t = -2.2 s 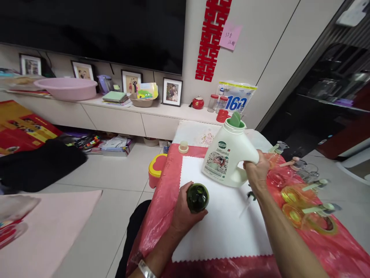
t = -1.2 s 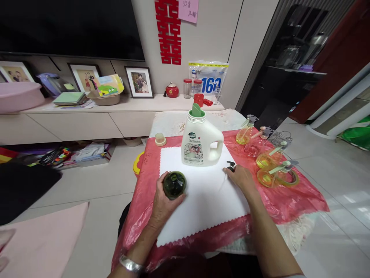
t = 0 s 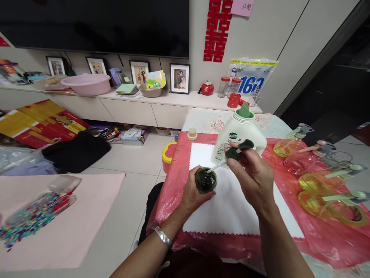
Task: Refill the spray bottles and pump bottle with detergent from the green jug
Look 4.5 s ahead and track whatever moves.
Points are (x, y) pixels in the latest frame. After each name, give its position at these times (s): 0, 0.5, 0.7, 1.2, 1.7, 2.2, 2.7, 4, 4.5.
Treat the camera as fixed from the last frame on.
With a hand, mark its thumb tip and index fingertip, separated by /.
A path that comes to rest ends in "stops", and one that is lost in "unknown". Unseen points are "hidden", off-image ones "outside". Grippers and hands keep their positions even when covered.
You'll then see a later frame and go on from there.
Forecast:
black pump head with tube: (236, 151) (208, 169) (208, 169) (208, 172) (207, 169) stops
right hand: (229, 159)/(229, 147) (208, 174)/(205, 171) (207, 174)/(205, 171) (205, 178)/(204, 171) (203, 175)/(206, 169) (203, 176)/(203, 173) (208, 177)/(206, 163) (209, 177)/(216, 150) (206, 176)/(214, 155)

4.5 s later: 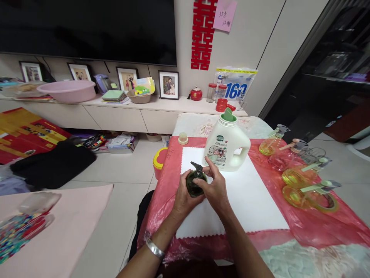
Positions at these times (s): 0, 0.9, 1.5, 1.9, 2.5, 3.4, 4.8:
dark green pump bottle: (195, 184) (192, 183) (227, 182) (263, 172) (266, 173) (261, 173) (260, 171)
black pump head with tube: (198, 171) (197, 170) (243, 169) (279, 162) (283, 162) (275, 161) (273, 158)
left hand: (205, 191)/(190, 171) (200, 191)/(187, 170) (203, 194)/(195, 175) (200, 190)/(198, 178) (201, 192)/(202, 185) (201, 192)/(203, 185) (197, 201)/(204, 197)
right hand: (196, 179)/(204, 157) (190, 181)/(194, 173) (233, 173)/(235, 170) (269, 161)/(273, 161) (269, 170)/(282, 162) (261, 168)/(267, 162) (234, 196)/(230, 186)

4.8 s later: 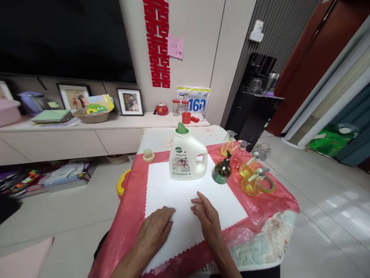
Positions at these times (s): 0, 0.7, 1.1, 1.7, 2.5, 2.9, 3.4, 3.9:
left hand: (166, 220)/(174, 213) (169, 224)/(156, 207) (168, 225)/(151, 206) (165, 223)/(160, 193) (165, 225)/(161, 194) (168, 215)/(168, 183) (175, 206)/(172, 175) (177, 203)/(174, 173)
right hand: (197, 203)/(196, 193) (207, 221)/(228, 201) (203, 221)/(221, 207) (203, 217)/(204, 189) (200, 214)/(203, 186) (199, 203)/(204, 175) (200, 196)/(203, 169) (202, 194)/(202, 170)

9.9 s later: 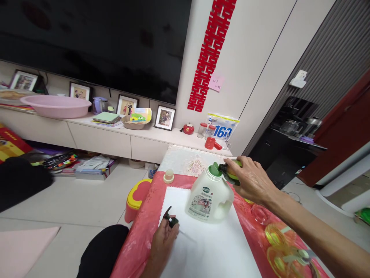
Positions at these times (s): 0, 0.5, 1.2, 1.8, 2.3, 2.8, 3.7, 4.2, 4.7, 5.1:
right hand: (238, 180)/(226, 163) (240, 180)/(226, 163) (241, 180)/(226, 164) (242, 179)/(225, 164) (242, 178)/(225, 164) (241, 177)/(226, 164) (240, 173)/(225, 163) stops

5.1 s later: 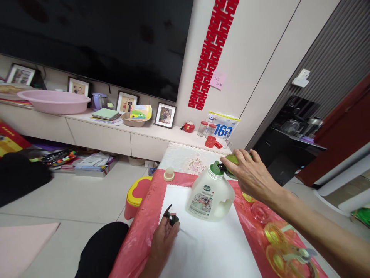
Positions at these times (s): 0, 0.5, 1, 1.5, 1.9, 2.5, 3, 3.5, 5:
dark green pump bottle: (234, 164) (234, 162) (233, 160) (234, 158) (233, 156) (234, 154) (234, 156) (249, 167) (201, 248)
black pump head with tube: (172, 219) (172, 219) (172, 219) (172, 218) (173, 219) (172, 219) (172, 219) (171, 218) (180, 228)
left hand: (178, 221)/(175, 216) (178, 221)/(175, 215) (178, 221)/(175, 216) (178, 221)/(175, 216) (178, 221)/(175, 216) (177, 221)/(175, 216) (178, 222)/(175, 217) (177, 221)/(175, 217) (183, 238)/(183, 223)
right hand: (243, 170)/(224, 160) (244, 169)/(224, 160) (241, 166)/(223, 160) (237, 163)/(223, 160) (233, 162)/(224, 159) (233, 161)/(225, 157) (235, 163)/(225, 159) (253, 177)/(236, 161) (201, 267)/(200, 231)

